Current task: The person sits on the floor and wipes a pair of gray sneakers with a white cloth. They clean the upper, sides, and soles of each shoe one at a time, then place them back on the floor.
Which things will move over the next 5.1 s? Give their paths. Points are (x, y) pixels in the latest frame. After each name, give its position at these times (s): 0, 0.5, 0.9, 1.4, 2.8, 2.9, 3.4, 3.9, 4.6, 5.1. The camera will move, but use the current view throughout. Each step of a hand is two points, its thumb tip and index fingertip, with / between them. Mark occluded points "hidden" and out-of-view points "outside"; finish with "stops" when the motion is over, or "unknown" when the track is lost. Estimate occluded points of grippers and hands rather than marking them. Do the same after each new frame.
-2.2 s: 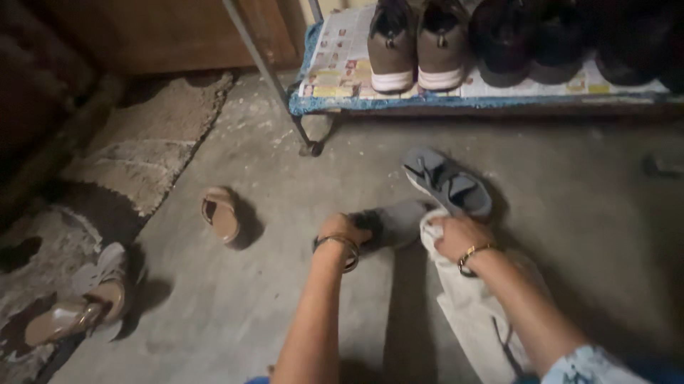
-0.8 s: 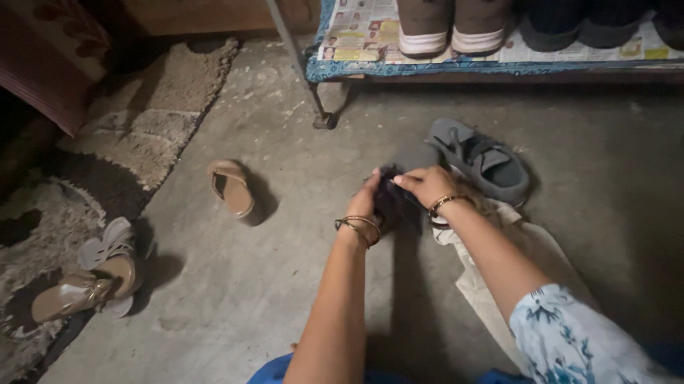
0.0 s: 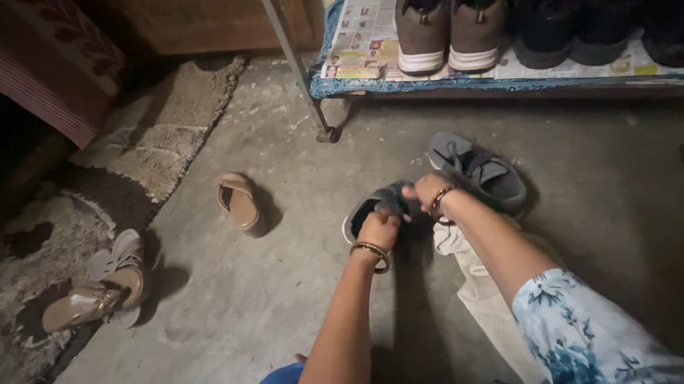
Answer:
gray velcro sneaker: (391, 205) (402, 211) (408, 219) (397, 210) stops
left hand: (394, 221)/(398, 222) (387, 201)/(397, 205) (403, 210)/(395, 211) (392, 219)/(380, 194) (394, 227)/(397, 214) stops
right hand: (403, 195)/(423, 204) (415, 202)/(412, 208) (423, 181)/(424, 188) (406, 208)/(412, 207) (416, 214)/(409, 205) (414, 196)/(410, 183) (407, 195)/(409, 183) (405, 205)/(406, 190) (407, 201)/(405, 196) (401, 205)/(411, 211)

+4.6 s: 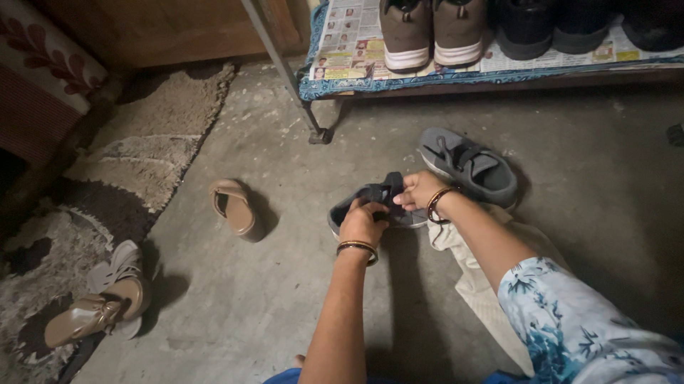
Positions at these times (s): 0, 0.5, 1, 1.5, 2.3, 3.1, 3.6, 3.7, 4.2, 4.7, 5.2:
gray velcro sneaker: (390, 205) (389, 207) (390, 204) (388, 205) (393, 203) (374, 208) (393, 203) (388, 204) (383, 216) (385, 212) (389, 212)
white cloth: (477, 272) (477, 272) (477, 272) (477, 272) (477, 272) (477, 272) (484, 275) (479, 266) (421, 229) (411, 222) (416, 217)
left hand: (386, 225)/(385, 210) (385, 224)/(383, 208) (385, 225)/(384, 210) (385, 225)/(383, 207) (360, 207)/(365, 204) (365, 204)/(343, 186) (384, 205)/(349, 181) (382, 205)/(347, 184) (384, 207)/(350, 192) (382, 205)/(351, 184) (381, 207)/(353, 184)
right hand: (397, 198)/(395, 193) (391, 203)/(401, 207) (394, 229)/(406, 221) (401, 198)/(407, 207) (403, 242)/(408, 231) (372, 191)/(377, 191) (452, 225)/(450, 212) (447, 213)/(455, 208) (382, 198)/(378, 177) (404, 196)/(400, 178) (418, 200)/(412, 181)

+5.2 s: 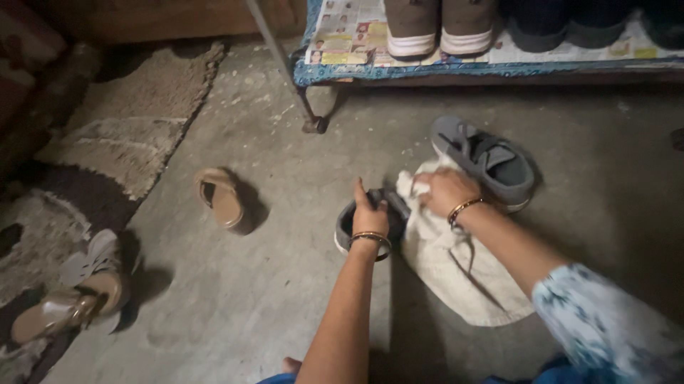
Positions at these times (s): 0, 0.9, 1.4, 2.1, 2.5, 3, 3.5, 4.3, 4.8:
white cloth: (454, 251) (465, 245) (461, 246) (456, 254) (455, 255) (457, 258) (469, 268) (460, 255) (460, 272)
left hand: (384, 203)/(355, 178) (387, 206)/(358, 181) (388, 205)/(360, 178) (387, 204)/(357, 177) (388, 205)/(361, 177) (390, 205)/(362, 177) (390, 206)/(364, 181) (442, 286)/(430, 272) (446, 339)/(438, 316)
right hand: (424, 198)/(418, 177) (433, 179)/(430, 166) (427, 174)/(426, 163) (419, 188)/(415, 171) (418, 177)/(416, 164) (419, 189)/(418, 175) (427, 203)/(426, 189) (429, 185)/(419, 172) (427, 186)/(417, 174)

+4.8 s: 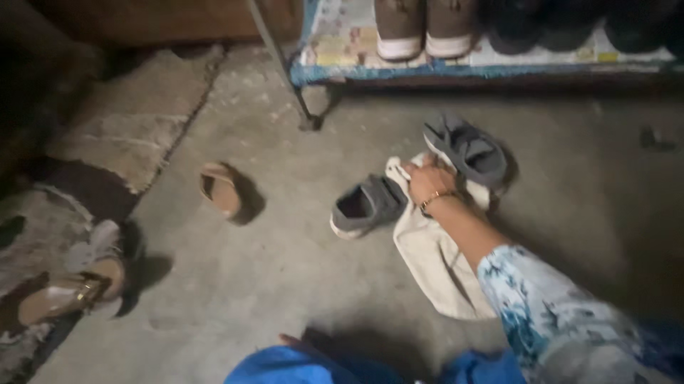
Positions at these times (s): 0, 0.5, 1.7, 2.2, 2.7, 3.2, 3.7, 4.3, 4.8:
gray velcro sneaker: (381, 198) (381, 198) (386, 203) (399, 196) (402, 191) (365, 177) stops
white cloth: (440, 243) (448, 248) (455, 249) (460, 248) (467, 241) (449, 267) (435, 262) (428, 256) (422, 278)
left hand: (429, 306)/(423, 289) (422, 345)/(421, 322) (375, 228)/(374, 225) (381, 233)/(381, 229) (379, 223)/(379, 220) (359, 209)/(363, 181) (376, 194)/(340, 179) (369, 197)/(338, 183) (365, 194)/(335, 180)
right hand: (416, 173)/(407, 163) (418, 176)/(410, 166) (423, 195)/(413, 180) (441, 191)/(430, 173) (451, 183)/(437, 162) (412, 206)/(404, 189) (405, 217)/(397, 194) (401, 209)/(395, 191) (398, 232)/(391, 218)

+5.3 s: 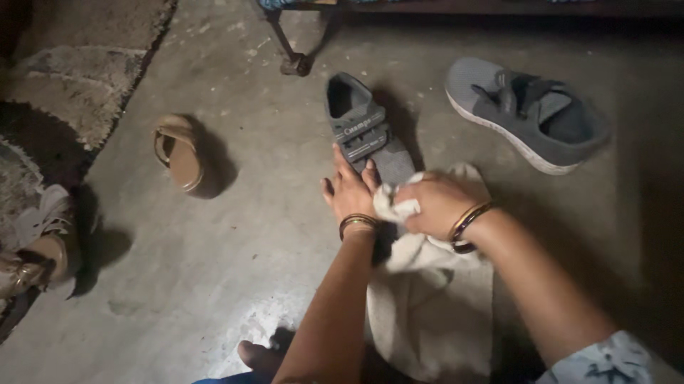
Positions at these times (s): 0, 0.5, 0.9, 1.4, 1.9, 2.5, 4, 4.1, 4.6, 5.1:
white cloth: (431, 272) (422, 255) (425, 245) (430, 258) (439, 283) (437, 280) (422, 248) (423, 251) (418, 262) (458, 256)
left hand: (368, 163)/(331, 143) (367, 167)/(329, 145) (370, 169)/(333, 145) (369, 168)/(332, 146) (368, 166)/(331, 145) (370, 166)/(332, 147) (373, 173)/(334, 144) (373, 170)/(334, 146) (370, 181)/(340, 161) (352, 162)/(338, 97)
right hand: (414, 223)/(401, 199) (403, 204)/(389, 175) (398, 177)/(390, 142) (406, 194)/(393, 162) (416, 229)/(398, 204) (420, 228)/(405, 208) (400, 186)/(388, 149) (401, 199)/(387, 166) (407, 192)/(386, 169) (431, 170)/(415, 148)

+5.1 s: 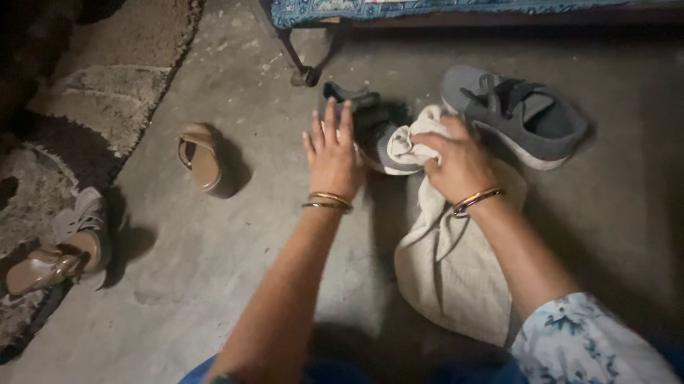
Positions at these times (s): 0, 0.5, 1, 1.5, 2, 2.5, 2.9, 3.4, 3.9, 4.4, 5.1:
gray velcro sneaker: (374, 126) (377, 137) (366, 158) (368, 180) (372, 173) (380, 178) (371, 206) (385, 184) (401, 158) (376, 154) (316, 115)
white cloth: (454, 240) (450, 231) (432, 235) (426, 213) (430, 215) (427, 217) (418, 218) (406, 198) (443, 216) (403, 161) (423, 213)
left hand: (358, 154)/(345, 94) (384, 173)/(355, 157) (393, 205)/(391, 194) (349, 148)/(345, 185) (327, 138)/(349, 173) (333, 140)/(347, 176) (334, 136)/(347, 173) (332, 142)/(344, 174) (373, 155)/(359, 117) (362, 138)/(349, 98) (351, 175)/(360, 158)
right hand: (430, 161)/(415, 140) (433, 153)/(423, 127) (408, 172)/(394, 143) (415, 156)/(401, 117) (432, 158)/(421, 132) (424, 156)/(406, 134) (385, 180)/(362, 161) (378, 186)/(355, 169) (459, 145)/(461, 113) (414, 145)/(401, 96) (495, 142)/(521, 105)

